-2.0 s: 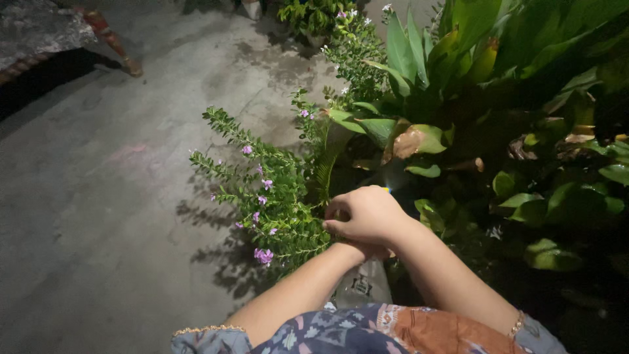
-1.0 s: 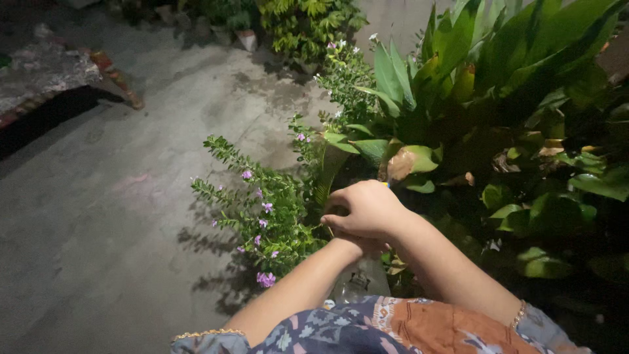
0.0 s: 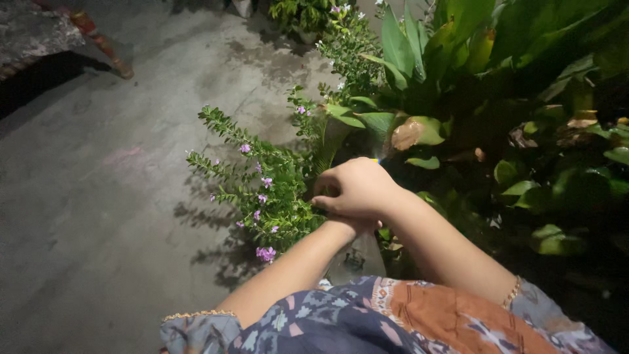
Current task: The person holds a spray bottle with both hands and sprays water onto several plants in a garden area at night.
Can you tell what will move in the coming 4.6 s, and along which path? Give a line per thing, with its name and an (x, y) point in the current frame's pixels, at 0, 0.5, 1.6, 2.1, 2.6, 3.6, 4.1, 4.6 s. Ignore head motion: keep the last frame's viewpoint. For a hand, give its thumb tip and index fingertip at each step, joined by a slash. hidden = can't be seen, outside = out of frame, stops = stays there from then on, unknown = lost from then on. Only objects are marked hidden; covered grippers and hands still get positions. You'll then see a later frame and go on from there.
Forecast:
clear spray bottle with yellow trigger head: (360, 238) (354, 236) (317, 160) (336, 123) (403, 111) (441, 62) (449, 63) (472, 47)
left hand: (382, 215)/(380, 189) (378, 205)/(375, 178) (352, 139)/(354, 103) (379, 96)/(381, 60) (438, 88)/(446, 49) (478, 21)/outside (478, 40)/outside (481, 58)/(466, 22)
right hand: (318, 205)/(320, 194) (312, 200)/(316, 190) (277, 112)/(281, 105) (303, 40)/(312, 38) (380, 23)/(391, 21) outside outside outside

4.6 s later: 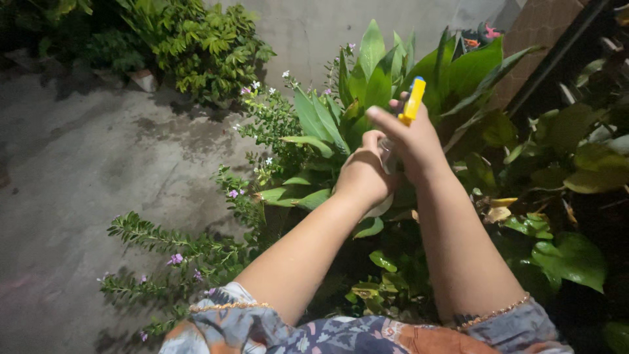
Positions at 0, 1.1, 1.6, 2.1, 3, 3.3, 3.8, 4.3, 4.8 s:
clear spray bottle with yellow trigger head: (389, 157) (410, 173) (409, 176) (406, 175) (395, 178) (388, 180) (371, 182) (351, 186) (335, 198)
left hand: (401, 167)/(377, 134) (430, 193)/(407, 161) (430, 202)/(406, 166) (424, 194)/(402, 167) (412, 189)/(395, 168) (406, 188)/(389, 167) (388, 190)/(380, 174) (368, 196)/(355, 174) (350, 214)/(334, 185)
right hand: (379, 114)/(398, 97) (410, 133)/(428, 120) (414, 133)/(429, 123) (407, 132)/(422, 117) (393, 119)/(404, 116) (388, 117)/(399, 117) (366, 120)/(377, 123) (345, 127)/(358, 123) (328, 138)/(342, 134)

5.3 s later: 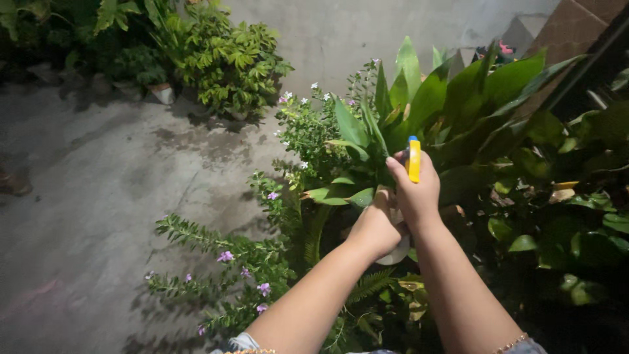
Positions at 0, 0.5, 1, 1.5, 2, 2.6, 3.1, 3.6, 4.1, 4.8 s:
clear spray bottle with yellow trigger head: (398, 214) (384, 222) (415, 239) (428, 253) (411, 253) (287, 274) (223, 329) (226, 266) (254, 236) (175, 222)
left hand: (411, 223)/(395, 200) (399, 224)/(382, 206) (424, 241)/(403, 217) (433, 256)/(417, 231) (419, 265)/(398, 237) (296, 304)/(268, 259) (238, 347)/(229, 312) (244, 279)/(227, 247) (263, 246)/(248, 226) (176, 235)/(172, 206)
right hand: (391, 162)/(401, 158) (369, 167)/(381, 164) (393, 186)/(398, 180) (407, 201)/(411, 198) (397, 198)/(402, 199) (282, 218)/(308, 208) (198, 257)/(241, 235) (207, 215)/(232, 198) (240, 192)/(258, 184) (171, 177)/(203, 167)

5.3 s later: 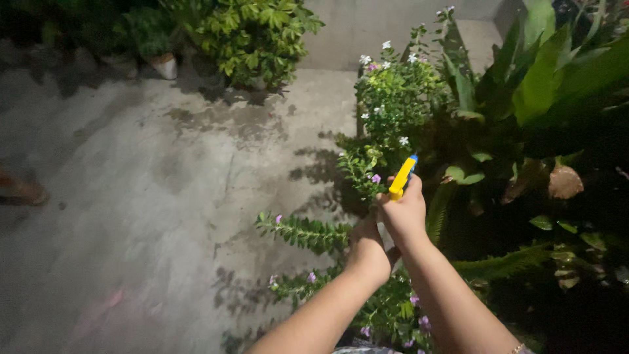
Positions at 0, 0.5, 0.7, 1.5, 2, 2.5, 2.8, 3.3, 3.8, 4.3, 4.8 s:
clear spray bottle with yellow trigger head: (387, 234) (404, 181) (404, 170) (316, 114) (309, 113) (339, 110) (368, 102) (399, 106) (390, 71) (369, 39) (368, 37)
left hand: (389, 213)/(391, 211) (418, 199)/(389, 159) (417, 187)/(391, 147) (313, 126)/(311, 90) (299, 127)/(304, 99) (329, 125)/(331, 98) (355, 120)/(359, 94) (389, 121)/(389, 98) (382, 80)/(389, 59) (357, 43)/(372, 24) (355, 44)/(375, 23)
right hand: (381, 195)/(400, 178) (399, 146)/(409, 129) (401, 133)/(411, 117) (328, 77)/(337, 75) (325, 84)/(335, 81) (355, 83)/(366, 77) (379, 72)/(389, 67) (415, 79)/(424, 76) (409, 46)/(420, 44) (393, 22)/(401, 23) (389, 25)/(399, 24)

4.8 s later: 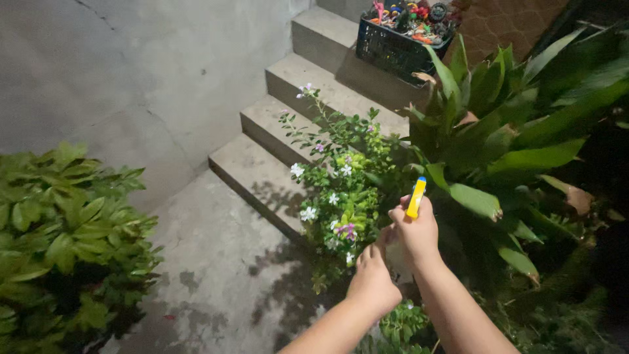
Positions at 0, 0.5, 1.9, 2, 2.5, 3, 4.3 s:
clear spray bottle with yellow trigger head: (397, 253) (410, 209) (311, 170) (304, 171) (287, 173) (314, 170) (368, 206)
left hand: (412, 288)/(382, 226) (415, 237)/(388, 197) (310, 196)/(306, 150) (301, 197)/(298, 148) (286, 193)/(280, 156) (322, 188)/(305, 152) (380, 212)/(340, 186)
right hand: (393, 211)/(404, 202) (407, 172)/(417, 164) (320, 134)/(333, 128) (311, 137)/(323, 135) (288, 139)/(297, 129) (308, 136)/(311, 127) (353, 175)/(352, 169)

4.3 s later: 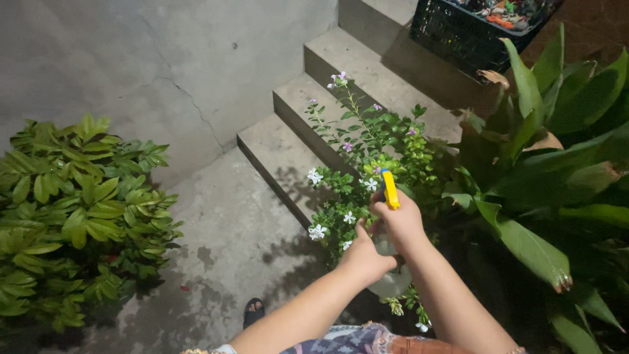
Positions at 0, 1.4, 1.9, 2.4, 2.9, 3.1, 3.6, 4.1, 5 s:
clear spray bottle with yellow trigger head: (387, 250) (303, 200) (245, 180) (272, 146) (306, 120) (317, 113) (306, 95) (286, 104) (340, 111)
left hand: (400, 262)/(357, 216) (301, 220)/(293, 184) (230, 206)/(234, 157) (259, 165)/(261, 139) (295, 135)/(298, 110) (305, 128)/(310, 103) (289, 107)/(306, 86) (265, 112)/(291, 99) (323, 124)/(346, 105)
right hand: (374, 207)/(375, 199) (309, 151)/(319, 150) (259, 137)/(274, 137) (285, 110)/(296, 110) (322, 87)/(335, 87) (336, 82)/(347, 84) (332, 69)/(344, 74) (314, 82)/(328, 88) (370, 83)/(387, 86)

